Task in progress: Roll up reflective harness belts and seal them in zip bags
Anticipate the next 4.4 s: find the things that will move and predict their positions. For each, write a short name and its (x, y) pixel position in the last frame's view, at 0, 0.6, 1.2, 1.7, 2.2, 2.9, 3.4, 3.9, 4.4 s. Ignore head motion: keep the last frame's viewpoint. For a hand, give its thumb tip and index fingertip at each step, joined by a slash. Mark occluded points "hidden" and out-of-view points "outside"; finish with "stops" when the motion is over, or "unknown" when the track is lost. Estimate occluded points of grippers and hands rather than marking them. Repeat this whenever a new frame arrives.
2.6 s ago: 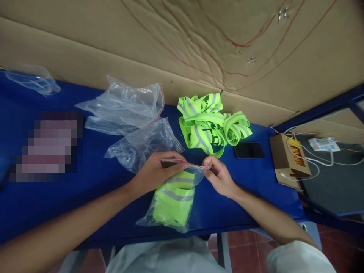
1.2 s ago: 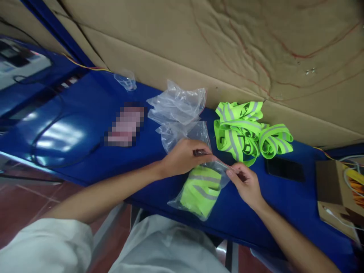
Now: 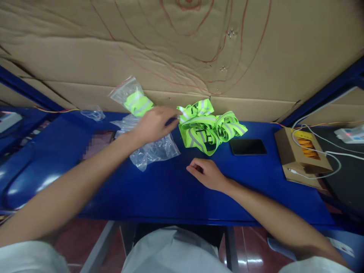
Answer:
neon green reflective harness belt: (230, 126) (232, 126) (149, 121) (147, 182) (150, 181) (150, 193) (165, 198) (177, 191) (180, 185)
left hand: (179, 121)/(182, 115) (216, 126)/(224, 125) (56, 87)/(74, 89) (106, 202)/(101, 191) (170, 199)/(172, 188) (179, 204)/(181, 189) (201, 207)/(199, 213) (188, 167)/(197, 154) (189, 156)/(196, 149)
right hand: (187, 168)/(192, 173) (188, 167)/(193, 172) (190, 164)/(198, 171) (191, 163)/(193, 148) (190, 175)/(184, 177) (188, 181)/(177, 180) (189, 172)/(195, 167) (193, 168)/(195, 151) (194, 168)/(191, 157)

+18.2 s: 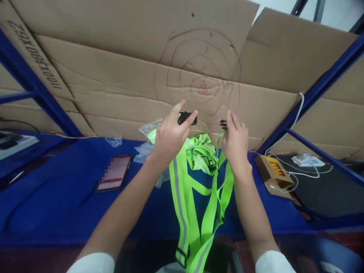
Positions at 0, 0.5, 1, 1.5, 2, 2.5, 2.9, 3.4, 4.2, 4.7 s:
neon green reflective harness belt: (199, 193) (199, 176) (196, 180) (195, 184) (192, 174) (195, 170) (205, 163) (200, 166) (197, 169) (197, 171)
left hand: (186, 126)/(196, 114) (196, 129)/(203, 115) (198, 133)/(204, 120) (198, 134)/(204, 118) (190, 125)/(191, 109) (199, 132)/(188, 107) (207, 131)/(206, 123) (202, 128)/(202, 130) (207, 134)/(206, 130) (207, 140)/(208, 134)
right hand: (228, 133)/(226, 111) (214, 132)/(210, 115) (211, 133)/(205, 117) (205, 134)/(203, 116) (197, 136)/(198, 119) (199, 125)/(197, 127) (221, 116)/(212, 121) (212, 119)/(206, 130) (204, 121)/(196, 125) (206, 126)/(206, 133)

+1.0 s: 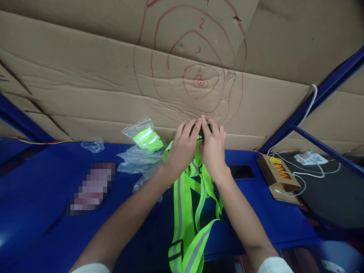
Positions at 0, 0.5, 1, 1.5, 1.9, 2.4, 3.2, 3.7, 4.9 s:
neon green reflective harness belt: (192, 197) (191, 204) (187, 196) (190, 189) (204, 179) (197, 184) (193, 186) stops
left hand: (194, 136)/(201, 120) (194, 138)/(201, 118) (183, 128)/(183, 107) (195, 137)/(179, 104) (206, 136)/(203, 124) (198, 132)/(199, 134) (205, 140)/(204, 133) (206, 146)/(207, 137) (196, 139)/(196, 133)
right hand: (210, 136)/(202, 116) (203, 138)/(200, 115) (192, 144)/(193, 119) (195, 128)/(192, 130) (223, 116)/(212, 122) (212, 120)/(204, 134) (201, 123)/(191, 127) (204, 129)/(204, 137) (207, 120)/(197, 128)

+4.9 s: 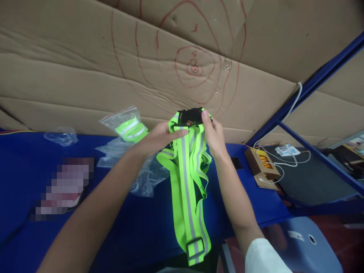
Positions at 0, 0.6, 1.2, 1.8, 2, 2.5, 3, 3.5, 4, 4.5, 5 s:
neon green reflective harness belt: (188, 180) (188, 183) (191, 178) (192, 176) (191, 176) (190, 181) (191, 183) (190, 187) (192, 186) (192, 189) (178, 194)
left hand: (190, 132)/(190, 125) (192, 132)/(188, 124) (189, 129)/(190, 122) (192, 126)/(194, 122) (197, 136)/(196, 123) (202, 146)/(201, 135) (201, 145)/(201, 136) (209, 152)/(210, 148) (211, 153)/(215, 151) (210, 149)/(218, 154) (200, 133)/(204, 147)
right hand: (203, 112)/(192, 120) (190, 121)/(191, 116) (187, 125)/(182, 123) (194, 122)/(194, 122) (192, 122)/(191, 122) (198, 154)/(190, 141) (198, 125)/(191, 126) (197, 118)/(198, 124) (197, 127)/(198, 129) (213, 127)/(214, 116) (208, 159)/(193, 142)

